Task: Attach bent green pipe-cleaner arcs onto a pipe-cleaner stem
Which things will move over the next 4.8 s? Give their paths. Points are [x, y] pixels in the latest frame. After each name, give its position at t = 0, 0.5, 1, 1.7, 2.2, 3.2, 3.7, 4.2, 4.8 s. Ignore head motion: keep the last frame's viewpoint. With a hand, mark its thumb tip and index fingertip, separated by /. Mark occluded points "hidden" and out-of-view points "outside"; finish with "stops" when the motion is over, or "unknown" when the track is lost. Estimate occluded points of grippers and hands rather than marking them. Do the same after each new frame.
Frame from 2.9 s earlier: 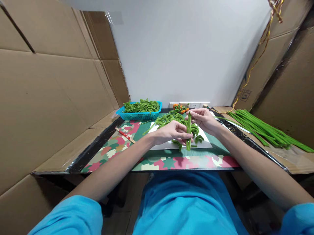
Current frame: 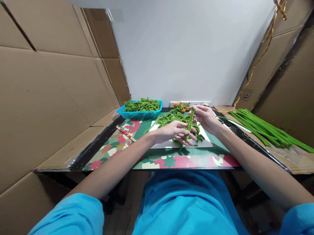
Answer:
folded green pipe-cleaner stem: [190, 125] [180, 116] [181, 117] [183, 121] [181, 115] [180, 116] [182, 116] [180, 116] [179, 116]
left hand: [194, 132]/[196, 133] [185, 115]/[181, 120] [187, 116]/[184, 119] [186, 122]/[185, 125] [180, 111]/[179, 115] [178, 109]/[178, 114] [182, 112]/[178, 117] [178, 110]/[178, 116] [177, 108]/[175, 115]
right hand: [193, 108]/[189, 108] [190, 111]/[190, 110] [185, 119]/[184, 118] [186, 124]/[186, 124] [186, 120]/[185, 117] [184, 122]/[183, 122] stops

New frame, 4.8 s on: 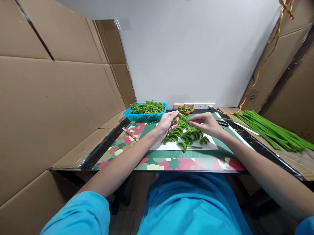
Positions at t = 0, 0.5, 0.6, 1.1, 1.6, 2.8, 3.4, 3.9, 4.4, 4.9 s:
folded green pipe-cleaner stem: [184, 117] [184, 117] [184, 117] [185, 117] [187, 115] [191, 118] [191, 119] [193, 122] [191, 128] [187, 120]
left hand: [181, 110]/[180, 117] [179, 111]/[180, 114] [179, 110]/[180, 114] [180, 109]/[181, 117] [178, 109]/[180, 113] [190, 120]/[189, 123] [191, 119]/[189, 125] [191, 119]/[190, 123] [192, 120]/[188, 121] [187, 118]/[184, 120]
right hand: [188, 124]/[188, 124] [189, 122]/[189, 123] [189, 121]/[190, 122] [190, 118]/[189, 119] [190, 117]/[189, 115] [193, 114]/[193, 112] [195, 113]/[194, 114] [194, 113]/[193, 110] [189, 123]/[186, 116] [190, 120]/[189, 121]

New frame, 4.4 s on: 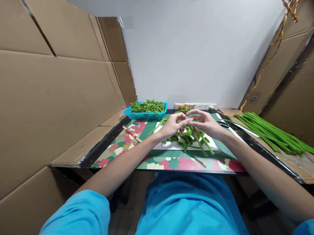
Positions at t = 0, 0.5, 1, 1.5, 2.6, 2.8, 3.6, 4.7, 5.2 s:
folded green pipe-cleaner stem: [192, 128] [188, 120] [190, 116] [188, 110] [188, 117] [187, 117] [186, 115] [185, 116] [188, 119]
left hand: [193, 120]/[188, 121] [188, 118]/[185, 120] [185, 115]/[182, 116] [176, 109]/[173, 111] [188, 114]/[186, 115] [187, 112]/[184, 115] [179, 106]/[183, 110] [181, 107]/[180, 110] [185, 113]/[187, 118]
right hand: [190, 123]/[187, 116] [191, 120]/[190, 121] [195, 115]/[194, 116] [203, 107]/[203, 110] [191, 119]/[192, 118] [189, 122]/[189, 123] [191, 118]/[192, 121] stops

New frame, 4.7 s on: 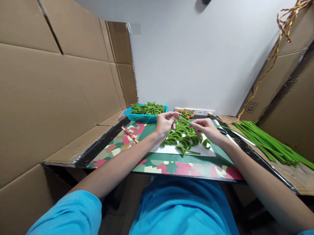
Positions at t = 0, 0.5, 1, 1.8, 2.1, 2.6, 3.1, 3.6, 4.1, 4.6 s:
left hand: [182, 112]/[181, 114] [186, 117]/[187, 122] [188, 120]/[186, 123] [190, 124]/[185, 127] [190, 125]/[188, 127] [188, 121]/[185, 123] [188, 120]/[185, 122] [187, 120]/[184, 122] [187, 120]/[184, 123] [189, 121]/[185, 123]
right hand: [191, 124]/[190, 128] [190, 124]/[191, 127] [190, 125]/[190, 127] [189, 126]/[189, 129] [190, 126]/[189, 130] [190, 125]/[188, 122] [192, 124]/[191, 124] [193, 122]/[193, 123] [194, 123]/[192, 122] [194, 119]/[195, 114]

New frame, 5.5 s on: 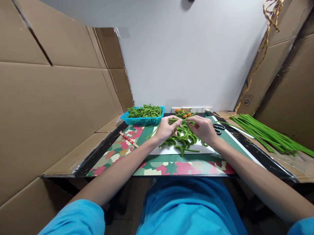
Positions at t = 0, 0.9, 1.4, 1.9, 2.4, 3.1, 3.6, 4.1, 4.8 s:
folded green pipe-cleaner stem: [185, 120] [185, 124] [185, 122] [185, 122] [185, 124] [190, 127] [185, 122] [186, 124] [189, 118]
left hand: [184, 120]/[181, 122] [187, 125]/[185, 127] [186, 121]/[182, 123] [187, 122]/[183, 122] [187, 126]/[184, 125] [186, 130]/[190, 131] [185, 124]/[184, 124] [185, 126]/[185, 127] [183, 118]/[180, 122]
right hand: [188, 123]/[185, 123] [186, 127]/[185, 131] [187, 125]/[186, 126] [188, 123]/[184, 123] [188, 128]/[183, 127] [189, 128]/[194, 129] [190, 125]/[185, 125] [186, 127]/[186, 129] [188, 118]/[191, 122]

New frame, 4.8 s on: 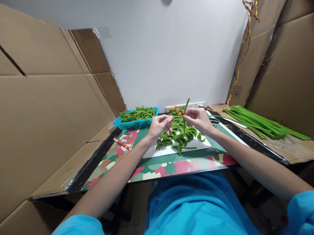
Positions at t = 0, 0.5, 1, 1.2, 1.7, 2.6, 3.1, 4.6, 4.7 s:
folded green pipe-cleaner stem: [183, 117] [183, 117] [183, 118] [180, 119] [180, 120] [180, 122] [180, 122] stops
right hand: [181, 117]/[185, 120] [179, 117]/[185, 123] [180, 118]/[186, 124] [180, 119]/[184, 123] [180, 121]/[182, 126] [180, 123]/[183, 127] [178, 122]/[182, 125] [176, 126]/[178, 129] [176, 126]/[179, 128]

